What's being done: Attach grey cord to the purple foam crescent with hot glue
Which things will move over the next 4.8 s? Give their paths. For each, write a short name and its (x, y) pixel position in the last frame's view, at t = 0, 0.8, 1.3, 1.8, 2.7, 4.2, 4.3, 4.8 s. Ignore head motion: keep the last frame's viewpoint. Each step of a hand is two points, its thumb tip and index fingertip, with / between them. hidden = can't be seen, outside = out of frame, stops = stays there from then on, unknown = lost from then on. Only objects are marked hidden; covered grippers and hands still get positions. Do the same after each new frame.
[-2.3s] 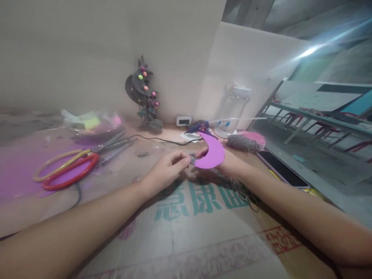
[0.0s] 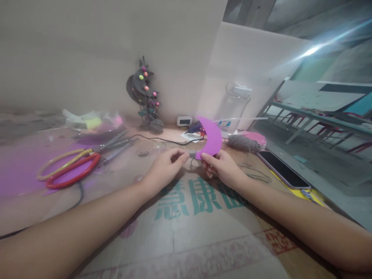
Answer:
purple foam crescent: (213, 139) (190, 192) (191, 189) (191, 189) (190, 203) (187, 213) stops
grey cord: (193, 160) (194, 162) (195, 163) (196, 164) (198, 178) (199, 189) stops
small metal thread snips: (196, 156) (196, 156) (196, 156) (196, 156) (203, 156) (205, 173) stops
left hand: (189, 155)/(188, 159) (189, 156)/(186, 164) (187, 154)/(187, 162) (188, 158)/(188, 161) (193, 164)/(189, 170) (195, 171)/(192, 178) stops
right hand: (201, 154)/(204, 163) (204, 167)/(200, 170) (195, 164)/(195, 165) (195, 164)/(199, 170) (204, 158)/(201, 153) (209, 175)/(202, 169) stops

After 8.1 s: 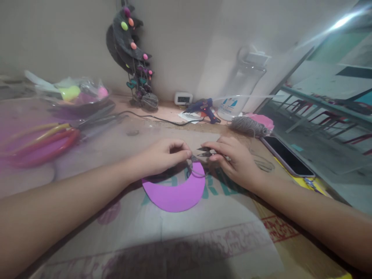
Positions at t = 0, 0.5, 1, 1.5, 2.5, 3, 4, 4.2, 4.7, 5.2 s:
small metal thread snips: (208, 152) (203, 159) (202, 160) (203, 159) (201, 160) (206, 154) (204, 158) stops
right hand: (209, 158)/(202, 147) (206, 163)/(200, 153) (204, 163)/(199, 155) (206, 163)/(200, 153) (205, 162)/(200, 155) (210, 159)/(203, 150) (208, 162)/(201, 154) stops

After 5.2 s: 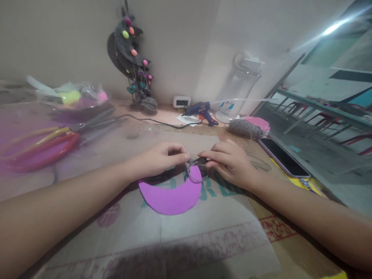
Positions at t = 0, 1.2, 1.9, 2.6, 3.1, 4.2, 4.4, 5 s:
small metal thread snips: (202, 161) (201, 163) (203, 158) (202, 161) (208, 153) (203, 162) stops

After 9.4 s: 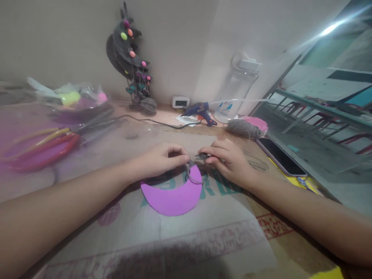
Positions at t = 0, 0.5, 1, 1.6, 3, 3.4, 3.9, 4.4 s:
small metal thread snips: (204, 156) (200, 161) (199, 162) (202, 158) (200, 158) (200, 159) (199, 162) (208, 161)
right hand: (206, 160)/(199, 153) (202, 166)/(197, 156) (201, 166)/(196, 159) (205, 161)/(199, 155) (203, 164)/(198, 154) (203, 163)/(197, 155) (201, 165)/(196, 158) (199, 167)/(200, 168)

